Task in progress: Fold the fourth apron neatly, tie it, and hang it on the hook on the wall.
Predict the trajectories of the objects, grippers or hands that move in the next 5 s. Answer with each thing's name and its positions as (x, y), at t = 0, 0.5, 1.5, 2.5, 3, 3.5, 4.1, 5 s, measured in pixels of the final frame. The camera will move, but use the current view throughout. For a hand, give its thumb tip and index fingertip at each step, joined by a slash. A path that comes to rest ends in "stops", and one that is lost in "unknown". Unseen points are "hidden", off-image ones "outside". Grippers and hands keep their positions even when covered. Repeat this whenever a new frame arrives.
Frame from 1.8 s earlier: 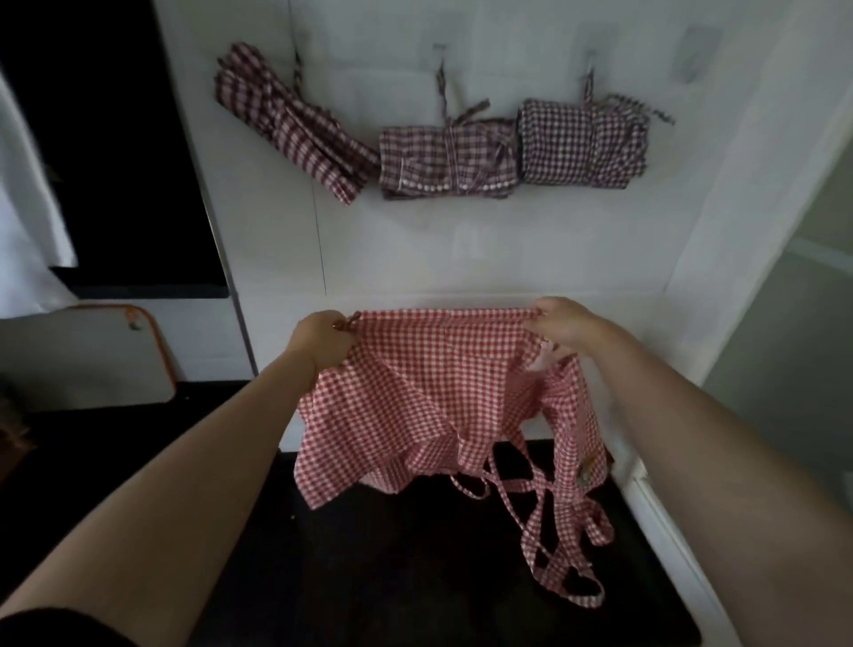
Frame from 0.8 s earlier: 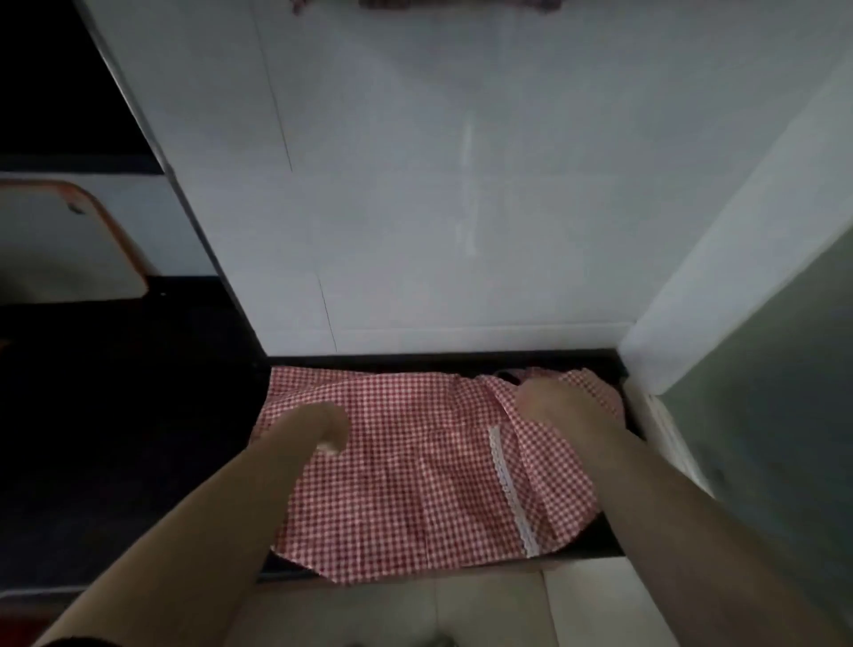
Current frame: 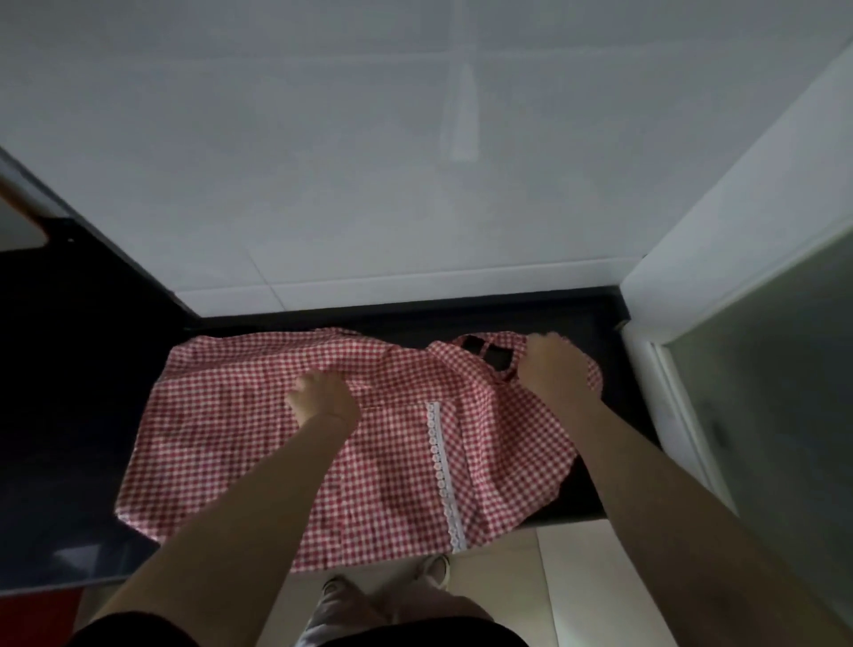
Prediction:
red and white gingham apron with lace trim: (373, 440) (371, 447) (365, 449) (407, 426) (397, 444) (401, 428) (371, 445) (365, 581)
left hand: (346, 398)/(324, 378) (381, 457)/(346, 376) (364, 353)/(364, 354) (278, 372)/(287, 348) (326, 460)/(314, 440) (348, 497)/(341, 447) (270, 419)/(273, 417) outside/(25, 444)
right hand: (510, 359)/(525, 349) (564, 394)/(573, 393) (477, 337)/(474, 339) (462, 328)/(454, 333) (428, 451)/(441, 426) (432, 472)/(436, 447) (466, 410)/(473, 396) (644, 473)/(661, 435)

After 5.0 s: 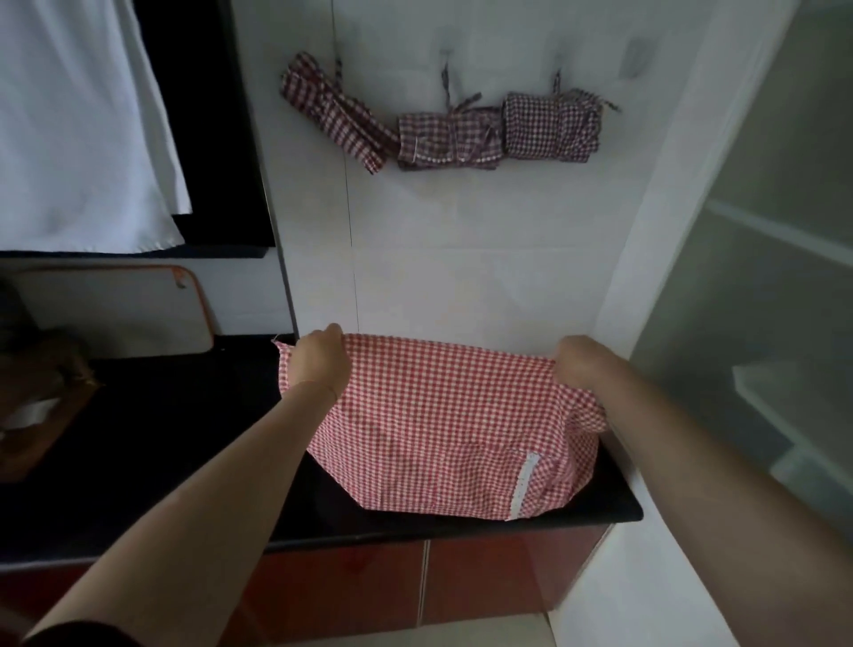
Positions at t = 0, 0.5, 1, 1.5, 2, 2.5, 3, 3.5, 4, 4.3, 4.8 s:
red and white gingham apron with lace trim: (446, 424) (457, 461) (436, 473) (427, 482) (421, 479) (419, 479) (416, 475) (394, 478) (330, 460) (313, 453) (314, 443)
left hand: (329, 339)/(333, 348) (333, 421)/(324, 422) (341, 397)/(333, 409) (375, 435)/(365, 411) (345, 424)/(341, 423) (340, 418)/(339, 427) (322, 418)/(325, 411) (390, 434)/(385, 421) (395, 432)/(391, 423) (373, 440)/(365, 424) (393, 441)/(372, 427)
right hand: (554, 368)/(564, 365) (564, 452)/(568, 439) (515, 416)/(521, 414) (487, 426)/(489, 430) (470, 424)/(473, 427) (466, 422)/(467, 414) (464, 420)/(464, 413) (457, 413)/(467, 410) (468, 411)/(467, 411) (472, 410)/(479, 418) (475, 385)/(474, 385)

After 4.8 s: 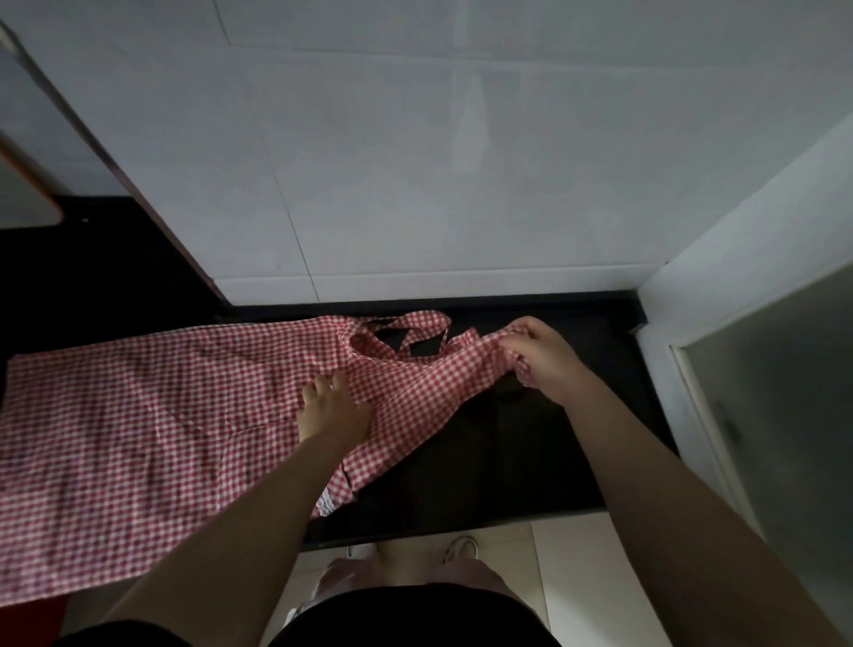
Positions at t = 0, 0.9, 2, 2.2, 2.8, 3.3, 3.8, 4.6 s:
red and white gingham apron with lace trim: (240, 434) (242, 432) (254, 433) (253, 433) (270, 433) (285, 428) (315, 429) (325, 434)
left hand: (369, 401)/(337, 373) (383, 454)/(336, 372) (392, 473)/(367, 378) (403, 462)/(368, 377) (405, 445)/(375, 372) (461, 436)/(417, 384) (471, 452)/(427, 383) (481, 429)/(469, 415)
right hand: (501, 338)/(499, 334) (554, 407)/(555, 406) (546, 345)/(582, 325) (474, 378)/(484, 366) (550, 363)/(551, 365) (560, 363)/(600, 350) (590, 342)/(589, 349) (586, 379)/(576, 370)

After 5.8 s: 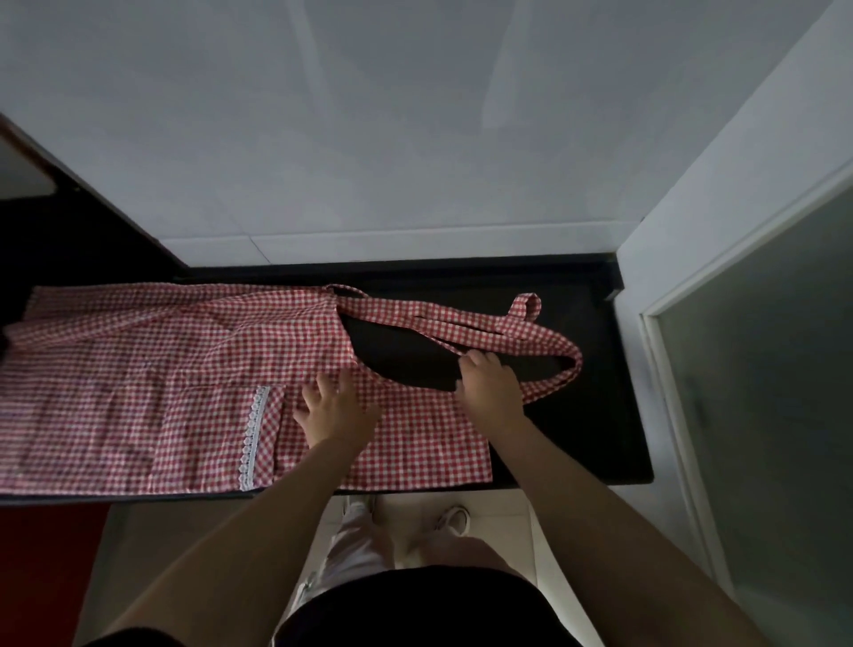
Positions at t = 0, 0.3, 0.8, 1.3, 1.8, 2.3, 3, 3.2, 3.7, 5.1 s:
red and white gingham apron with lace trim: (247, 394) (273, 398) (271, 401) (264, 391) (255, 388) (255, 390) (247, 391) (242, 390) (241, 390) (283, 408)
left hand: (375, 403)/(343, 371) (386, 402)/(372, 378) (362, 374)/(351, 346) (325, 319)/(330, 285) (320, 355)/(325, 351) (332, 386)/(338, 354) (327, 382)/(331, 351) (324, 360)/(329, 345) (322, 334)/(331, 339) (379, 403)/(371, 332)
right hand: (458, 377)/(460, 363) (478, 355)/(482, 347) (455, 329)/(454, 313) (430, 331)/(443, 322) (406, 317)/(421, 319) (437, 274)/(448, 249) (357, 350)/(357, 317) (338, 327)/(345, 328) (400, 302)/(400, 301) (454, 343)/(453, 318)

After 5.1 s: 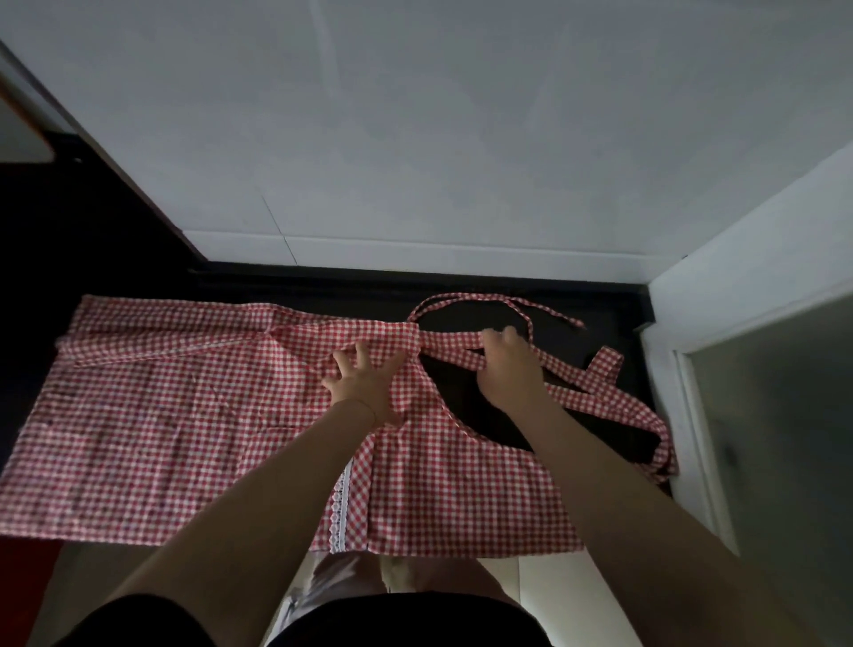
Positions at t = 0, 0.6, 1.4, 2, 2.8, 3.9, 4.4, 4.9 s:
red and white gingham apron with lace trim: (307, 420) (343, 425) (285, 417) (289, 420) (311, 386) (325, 382) (330, 378) (325, 388)
left hand: (406, 421)/(401, 346) (328, 385)/(318, 357) (219, 324)/(239, 290) (279, 310)/(285, 303) (165, 274)/(177, 284) (153, 357)/(164, 356) (144, 398)/(169, 357) (157, 406)/(156, 392)
right hand: (487, 365)/(487, 339) (423, 360)/(422, 346) (316, 326)/(328, 301) (303, 311)/(301, 304) (405, 291)/(408, 287) (416, 367)/(417, 370) (375, 438)/(379, 418) (346, 416)/(368, 391)

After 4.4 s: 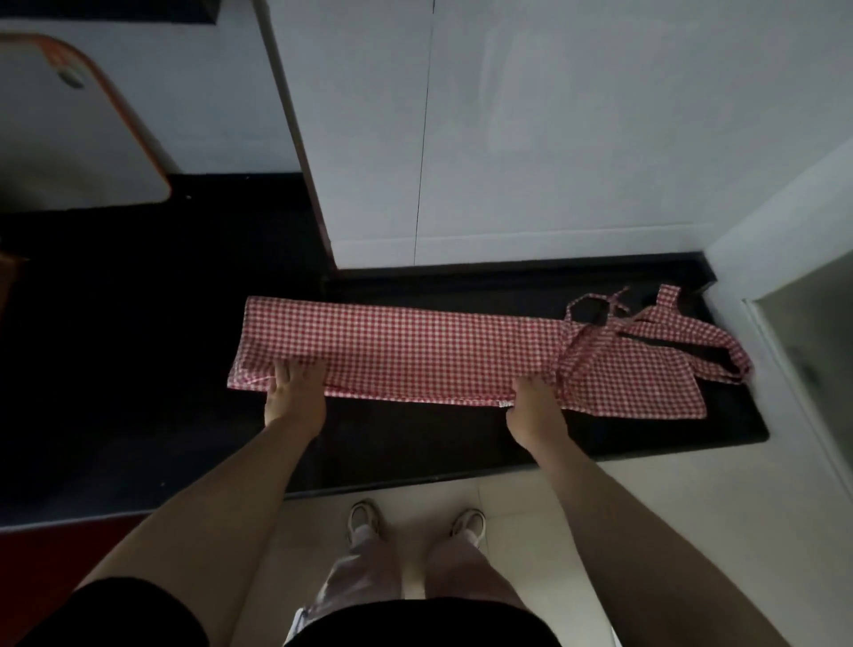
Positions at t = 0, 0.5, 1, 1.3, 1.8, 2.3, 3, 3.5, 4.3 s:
red and white gingham apron with lace trim: (467, 358) (468, 365) (463, 361) (457, 361) (456, 356) (463, 359) (495, 357) (494, 357) (475, 360)
left hand: (305, 395)/(317, 358) (325, 398)/(315, 389) (306, 384)/(297, 358) (389, 371)/(378, 330) (399, 351)/(381, 322) (534, 391)/(514, 354) (576, 342)/(578, 352) (557, 371)/(543, 390) (544, 387)/(530, 370)
right hand: (513, 404)/(511, 388) (487, 387)/(500, 365) (451, 393)/(470, 362) (390, 392)/(400, 353) (501, 345)/(510, 324) (570, 340)/(570, 336) (609, 333)/(601, 336) (636, 307)/(634, 309) (597, 346)/(591, 342)

